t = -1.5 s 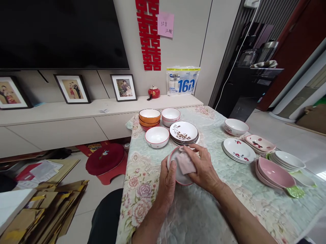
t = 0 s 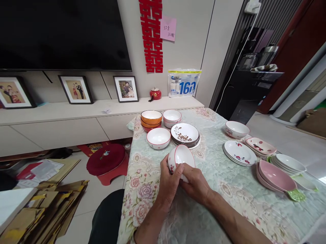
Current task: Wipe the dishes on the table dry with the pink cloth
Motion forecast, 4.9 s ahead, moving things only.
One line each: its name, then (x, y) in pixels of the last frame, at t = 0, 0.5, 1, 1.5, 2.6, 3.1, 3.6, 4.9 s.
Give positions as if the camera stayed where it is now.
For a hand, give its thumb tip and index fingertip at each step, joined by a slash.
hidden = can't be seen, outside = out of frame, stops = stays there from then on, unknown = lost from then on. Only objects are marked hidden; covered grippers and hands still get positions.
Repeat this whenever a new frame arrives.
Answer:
white bowl with red rim: (181, 163) (180, 163) (180, 165) (181, 164) (181, 163) (181, 164) (190, 169) (190, 172)
pink cloth: (182, 176) (179, 174) (180, 179) (183, 179) (185, 177) (193, 177) (211, 167) (187, 162)
left hand: (179, 163)/(170, 154) (174, 160)/(171, 154) (171, 159)/(170, 153) (175, 161)/(172, 153) (178, 163)/(170, 154) (171, 160)/(176, 156) unknown
right hand: (179, 178)/(175, 175) (186, 179)/(179, 177) (183, 182)/(175, 180) (180, 182)/(175, 179) (179, 180)/(177, 177) (180, 182)/(182, 180) (204, 166)/(192, 158) (193, 167)/(187, 159)

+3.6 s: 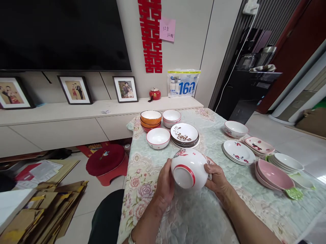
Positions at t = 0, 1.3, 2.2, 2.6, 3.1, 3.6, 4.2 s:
white bowl with red rim: (190, 168) (189, 171) (187, 166) (181, 162) (187, 166) (186, 166) (189, 172)
pink cloth: (210, 166) (186, 162) (195, 152) (178, 167) (195, 151) (190, 157) (186, 163)
right hand: (203, 165)/(192, 157) (192, 166)/(187, 159) (198, 156)/(194, 151) (183, 174)/(179, 174) (199, 157)/(195, 152) (195, 164)/(190, 156) (192, 171)/(186, 165)

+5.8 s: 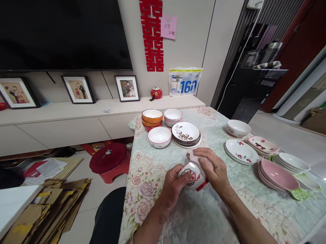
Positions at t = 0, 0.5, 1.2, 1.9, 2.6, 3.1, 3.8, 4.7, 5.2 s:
pink cloth: (194, 157) (188, 163) (206, 155) (186, 161) (186, 161) (207, 155) (206, 158) (200, 153) (200, 156)
left hand: (191, 173)/(188, 177) (187, 173)/(185, 173) (189, 175)/(188, 176) (190, 176)/(186, 176) (189, 174)/(185, 176) (188, 174)/(185, 174) (194, 180)/(187, 182) (188, 174)/(184, 174) (191, 176)/(186, 177)
right hand: (199, 160)/(193, 155) (196, 171)/(189, 163) (207, 151)/(202, 154) (194, 173)/(187, 164) (193, 171)/(188, 159) (206, 151)/(199, 150) (207, 153)/(201, 151) (205, 153)/(197, 148) (205, 158)/(198, 149)

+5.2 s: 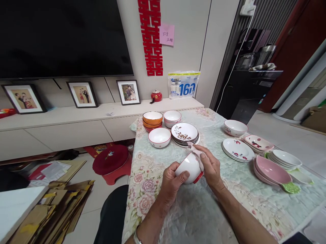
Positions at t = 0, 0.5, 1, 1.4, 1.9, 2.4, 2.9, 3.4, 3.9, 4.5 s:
pink cloth: (197, 153) (206, 152) (201, 154) (188, 157) (193, 153) (196, 151) (207, 154) (196, 154) stops
left hand: (188, 171)/(184, 173) (185, 170)/(187, 164) (190, 173)/(184, 175) (193, 174)/(187, 177) (186, 168)/(184, 168) (194, 176)/(188, 177) (188, 172)/(190, 168) (191, 172)/(184, 175) (195, 177)/(188, 179) (195, 176)/(188, 180)
right hand: (201, 155)/(195, 147) (205, 147)/(199, 149) (203, 151)/(196, 147) (193, 163)/(188, 154) (197, 155)/(193, 147) (204, 150)/(197, 146) (206, 148)/(200, 150) (200, 157)/(194, 149) (204, 149)/(197, 148) (201, 156)/(195, 148)

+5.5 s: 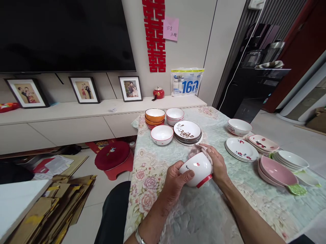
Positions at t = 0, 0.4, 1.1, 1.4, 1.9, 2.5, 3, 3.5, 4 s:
white bowl with red rim: (197, 170) (190, 168) (185, 161) (187, 161) (183, 159) (195, 163) (194, 165) (200, 170) (194, 171)
pink cloth: (199, 150) (190, 154) (191, 152) (194, 151) (192, 154) (205, 148) (199, 150) (209, 151) (195, 160)
left hand: (194, 171)/(186, 174) (195, 170)/(188, 174) (184, 162)/(183, 160) (187, 163)/(186, 159) (184, 163)/(182, 159) (200, 177)/(193, 180) (196, 172)/(190, 174) (194, 172)/(194, 168) (201, 175)/(195, 179)
right hand: (207, 149)/(200, 146) (195, 166)/(191, 153) (195, 161)/(193, 147) (198, 160)/(193, 146) (193, 162)/(191, 145) (202, 149)/(194, 146) (204, 158)/(197, 147) (209, 146)/(201, 146) (199, 164)/(192, 155)

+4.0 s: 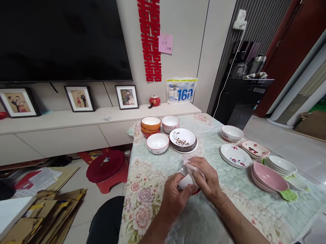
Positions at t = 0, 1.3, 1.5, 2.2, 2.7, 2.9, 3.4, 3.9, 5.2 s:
white bowl with red rim: (189, 181) (194, 185) (197, 181) (186, 181) (192, 174) (189, 173) (196, 179) (188, 178) (187, 181)
pink cloth: (190, 169) (198, 164) (208, 161) (188, 161) (203, 161) (196, 161) (192, 160) (187, 162) (187, 162)
left hand: (196, 184)/(191, 189) (196, 188)/(188, 192) (188, 182)/(190, 179) (196, 186)/(189, 189) (187, 179)/(187, 174) (193, 182)/(189, 183) (194, 187)/(191, 184) (196, 186)/(189, 189) (194, 185)/(189, 185)
right hand: (194, 174)/(187, 165) (205, 163)/(194, 159) (207, 155)/(202, 161) (194, 178)/(188, 166) (202, 156)/(195, 156) (199, 165)/(193, 154) (204, 154)/(198, 157) (191, 180)/(185, 168) (192, 175)/(186, 164)

